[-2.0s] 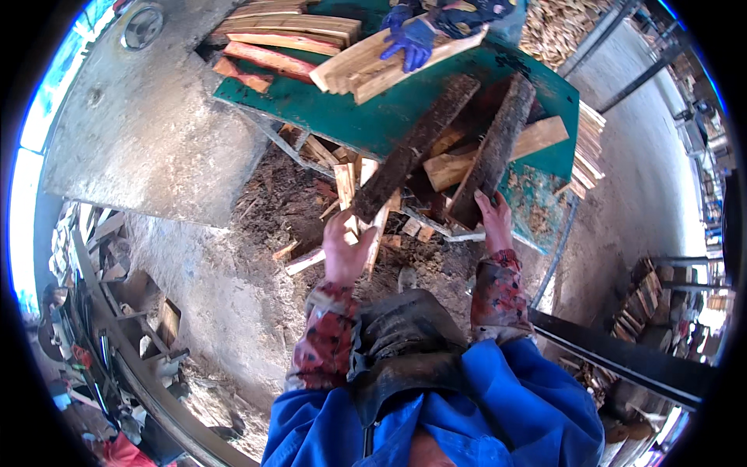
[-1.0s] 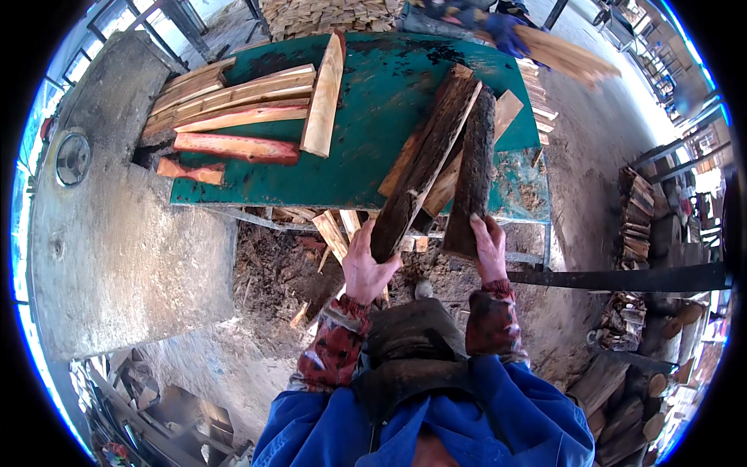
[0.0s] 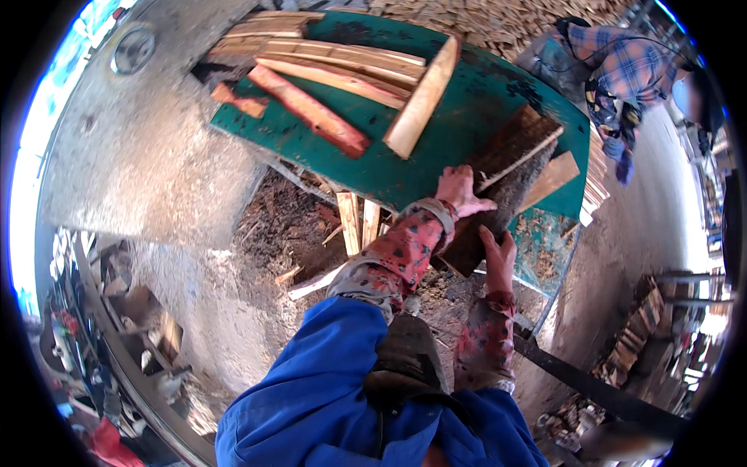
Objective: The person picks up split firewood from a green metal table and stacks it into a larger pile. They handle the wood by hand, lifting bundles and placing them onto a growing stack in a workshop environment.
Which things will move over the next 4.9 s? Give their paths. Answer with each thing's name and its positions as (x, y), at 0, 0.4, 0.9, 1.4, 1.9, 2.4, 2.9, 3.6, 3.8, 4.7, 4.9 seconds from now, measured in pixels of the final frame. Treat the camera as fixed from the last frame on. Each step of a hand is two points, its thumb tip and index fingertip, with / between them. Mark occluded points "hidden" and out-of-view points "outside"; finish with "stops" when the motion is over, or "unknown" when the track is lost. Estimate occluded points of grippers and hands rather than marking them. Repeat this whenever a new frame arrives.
dark bark slab with pale edge: (504, 161) (495, 215) (517, 192) stops
dark bark-covered slab: (500, 204) (497, 251) (495, 255) (495, 258) (491, 259) (502, 258) (498, 258) (500, 257) (498, 252) stops
flat tan board: (539, 187) (542, 219) (548, 222) stops
orange-faced wood slab: (423, 97) (423, 97) (454, 111) (477, 164) (469, 196) stops
long reddish slab: (309, 110) (309, 110) (309, 110) (309, 110) (309, 110) (309, 110) (266, 150) (232, 199) (257, 200) (291, 235) (342, 217)
left hand: (489, 208)/(467, 177) (474, 258)/(458, 216) (438, 159)/(427, 139) (429, 228)/(443, 205) (422, 282)/(432, 255) (295, 214)/(266, 200) (282, 209)/(257, 190) (241, 276)/(228, 254) (261, 283)/(247, 262) (263, 353)/(267, 322) (297, 337)/(293, 297)
right hand: (483, 229)/(490, 228) (480, 281)/(487, 272) (487, 272)/(489, 265) (484, 273)/(487, 267) (486, 273)/(488, 266) (491, 275)/(498, 271) (490, 266)/(495, 264) (491, 272)/(493, 270) (489, 268)/(491, 266) stops

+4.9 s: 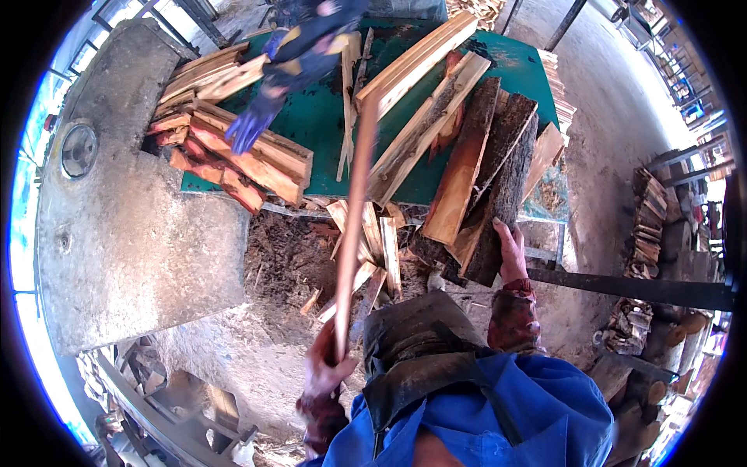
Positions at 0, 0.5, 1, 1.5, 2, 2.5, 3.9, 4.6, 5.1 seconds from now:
dark bark-covered slab: (505, 201) (498, 225) (496, 238) (495, 240) (494, 241) (492, 246) (489, 250) (496, 251) (496, 254)
long reddish slab: (354, 228) (496, 188) stops
thin bark-edged stick: (348, 111) (348, 111) (348, 111) (387, 107) (398, 106) (385, 187) (481, 161) stops
pale plank with bark stripe: (428, 128) (428, 128) (428, 128) (428, 128) (428, 128) (428, 128) (450, 128) (457, 154) (457, 154)
left hand: (357, 357)/(336, 321) (437, 216)/(416, 191) (382, 138)/(357, 139) (377, 143)/(369, 143) (376, 177)/(377, 173) (372, 310)/(364, 288) (434, 190)/(420, 173) (222, 190)/(232, 204) (246, 169)/(231, 185)

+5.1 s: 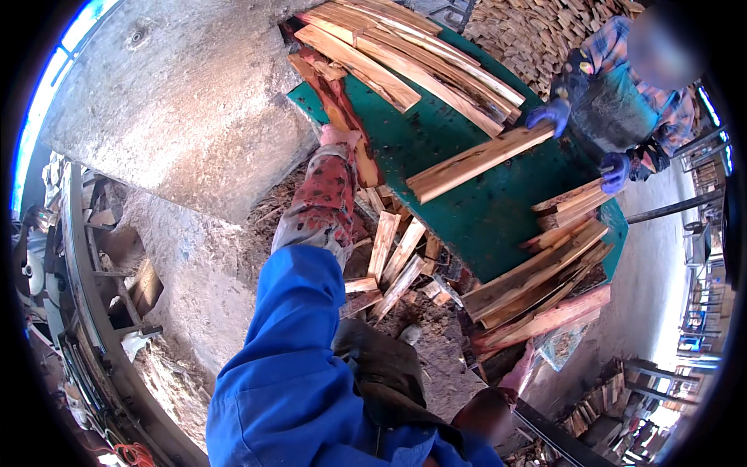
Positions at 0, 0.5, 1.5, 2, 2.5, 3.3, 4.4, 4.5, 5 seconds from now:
long reddish slab: (544, 321) (544, 321) (544, 321) (544, 321) hidden hidden (568, 314) (557, 320) (557, 322)
pale plank with bark stripe: (537, 271) (537, 271) (537, 271) (537, 271) (537, 271) (537, 271) (535, 286) (533, 291) (538, 294)
irregular red-orange slab: (338, 114) (315, 151) (507, 285) (576, 341) (626, 387) (552, 335) (536, 321) stops
narrow plank with dark bark edge: (438, 82) (438, 82) (438, 82) (438, 82) (438, 82) (438, 82) (478, 267) (470, 277) (553, 282)
left hand: (362, 132)/(334, 131) (326, 182)/(324, 169) (462, 339)/(467, 313) (568, 362)/(577, 344) (628, 394)/(635, 384) (510, 358)/(511, 322) (479, 300)/(474, 288) (463, 327)/(460, 311) (531, 288)/(512, 262)
right hand: (534, 344)/(528, 340) (533, 342)/(525, 336) (528, 340)/(522, 334) (534, 353)/(548, 341) (532, 354)/(537, 343) (533, 345)/(521, 332) (530, 340)/(524, 330) stops

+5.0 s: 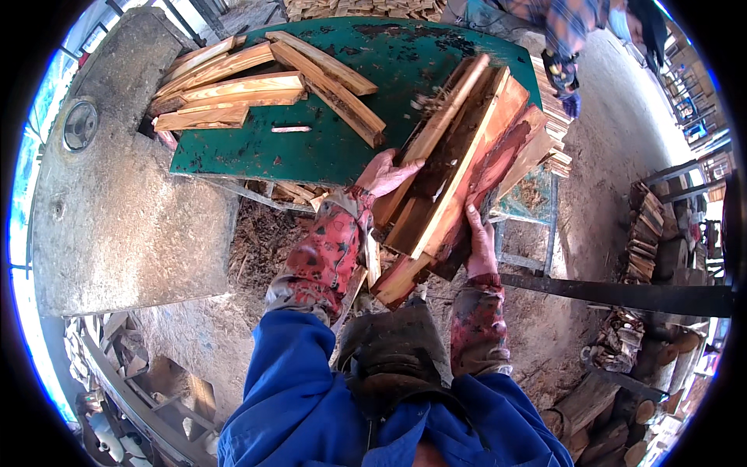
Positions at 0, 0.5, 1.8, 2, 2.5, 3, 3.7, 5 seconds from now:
flat tan board: (525, 163) (526, 177) (530, 250) (565, 285) (589, 424) hidden hidden hidden
long reddish slab: (496, 175) (508, 179) (519, 218) (572, 242) (607, 421) (608, 455) (651, 416) (685, 317)
pale plank with bark stripe: (453, 163) (476, 186) (416, 284) (450, 285) (581, 449) (617, 462) (668, 400) (698, 297)
irregular red-orange slab: (461, 193) (483, 197) (442, 237) (482, 246) (575, 408) (599, 442) (643, 411) (678, 312)
narrow plank with dark bark edge: (430, 138) (422, 179) (364, 270) (366, 282) (550, 414) (603, 424) (649, 381) (681, 288)
left hand: (421, 162)/(398, 155) (412, 222)/(389, 205) (344, 281)/(361, 258) (329, 317)/(352, 270) (477, 412)/(493, 373) (573, 432)/(576, 417) (637, 390)/(634, 380) (679, 293)/(671, 295)
right hand: (473, 208)/(465, 203) (480, 253)/(477, 242) (456, 347)/(484, 310) (467, 397)/(505, 343) (529, 465)/(550, 439) (566, 459)/(571, 445) (622, 422)/(619, 416) (671, 322)/(666, 322)

